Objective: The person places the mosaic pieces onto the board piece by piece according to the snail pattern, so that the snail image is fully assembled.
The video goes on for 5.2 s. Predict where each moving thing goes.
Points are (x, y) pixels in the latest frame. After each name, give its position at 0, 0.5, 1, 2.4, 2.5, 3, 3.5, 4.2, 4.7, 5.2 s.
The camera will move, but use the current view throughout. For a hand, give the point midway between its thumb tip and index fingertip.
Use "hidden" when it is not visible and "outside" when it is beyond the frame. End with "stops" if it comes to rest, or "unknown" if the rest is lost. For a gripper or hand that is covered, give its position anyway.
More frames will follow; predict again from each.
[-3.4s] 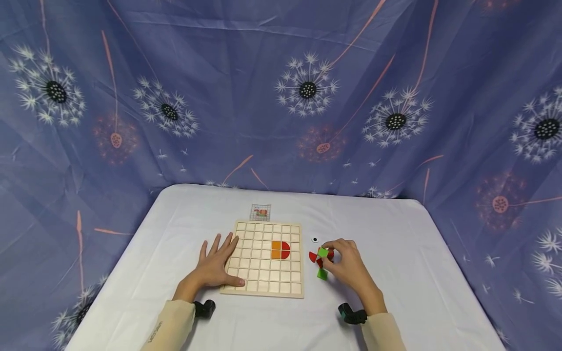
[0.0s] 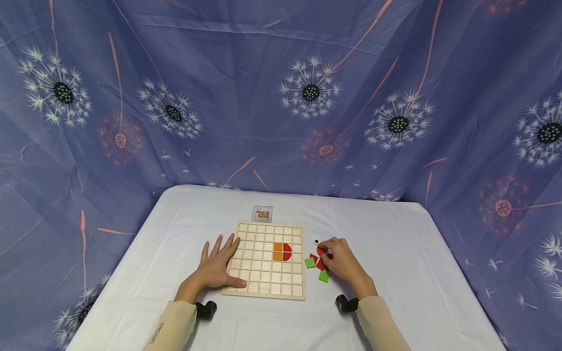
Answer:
red quarter-circle tile: (321, 252) (321, 252) (322, 252) (299, 241) (295, 240) (276, 243) (267, 245) stops
right hand: (320, 255) (320, 254) (320, 255) (297, 245) (292, 244) (272, 244) (264, 249) (269, 247) (293, 254) (324, 265)

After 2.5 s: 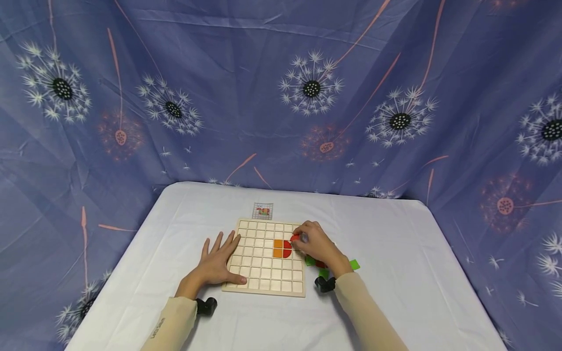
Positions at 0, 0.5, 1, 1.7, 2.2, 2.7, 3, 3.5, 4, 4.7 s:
red quarter-circle tile: (295, 238) (276, 240) (267, 243) stops
right hand: (293, 241) (273, 242) (264, 246) (270, 244) (293, 251) (324, 262) (333, 267) stops

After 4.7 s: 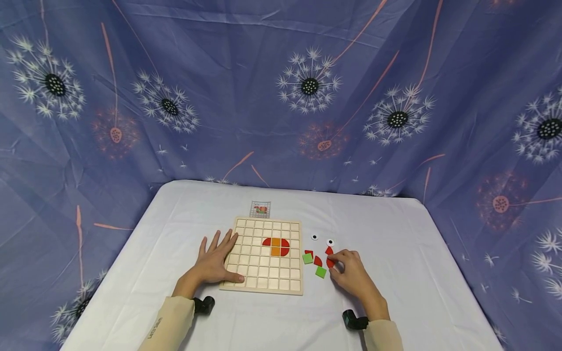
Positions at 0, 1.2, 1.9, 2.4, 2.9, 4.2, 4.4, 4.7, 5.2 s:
red quarter-circle tile: (330, 263) (293, 247) (270, 246) (264, 249) stops
right hand: (331, 267) (292, 249) (268, 248) (264, 252) (265, 253) (269, 252) (275, 252) (286, 253) (315, 253)

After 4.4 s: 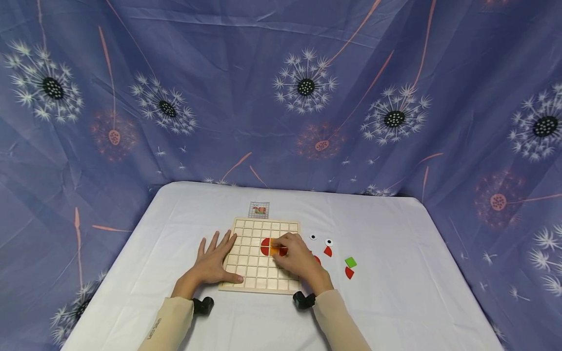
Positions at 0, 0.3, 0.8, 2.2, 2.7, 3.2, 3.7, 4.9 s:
red quarter-circle tile: (328, 252) (328, 252) hidden (325, 250) (308, 247) (301, 250) (293, 257) (284, 262)
right hand: (273, 252) (285, 253) (314, 253) (324, 253) (307, 249) (299, 252) (290, 259) (281, 265)

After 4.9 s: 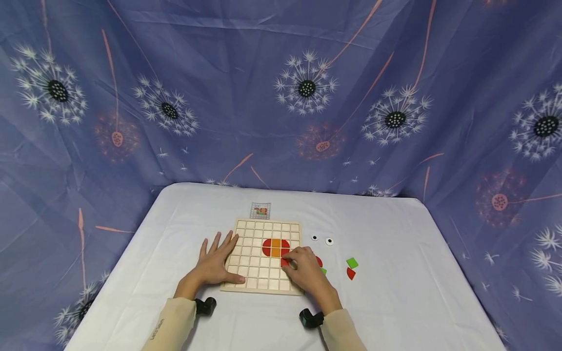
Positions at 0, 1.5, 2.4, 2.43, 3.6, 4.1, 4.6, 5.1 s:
green square tile: (323, 271) (323, 271) (320, 271) (320, 271) (299, 262) (293, 260) (291, 258) (285, 256)
right hand: (282, 266) (332, 270) (322, 275) (322, 274) (299, 266) (293, 266) (292, 263) (286, 259)

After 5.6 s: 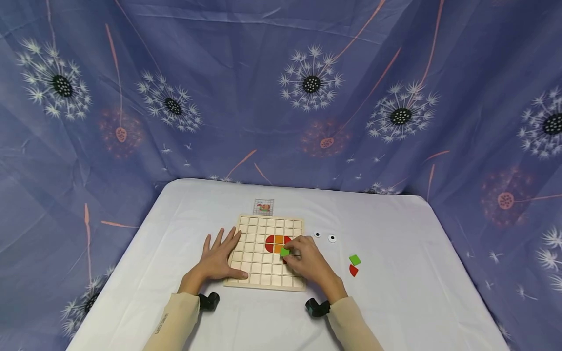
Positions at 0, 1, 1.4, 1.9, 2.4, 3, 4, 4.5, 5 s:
green square tile: (311, 256) (311, 256) (311, 256) (311, 256) (311, 256) (311, 256) (310, 255) (308, 255) (295, 253)
right hand: (284, 256) (278, 260) (277, 261) (278, 261) (289, 260) (308, 258) (312, 259) (309, 258) (296, 257)

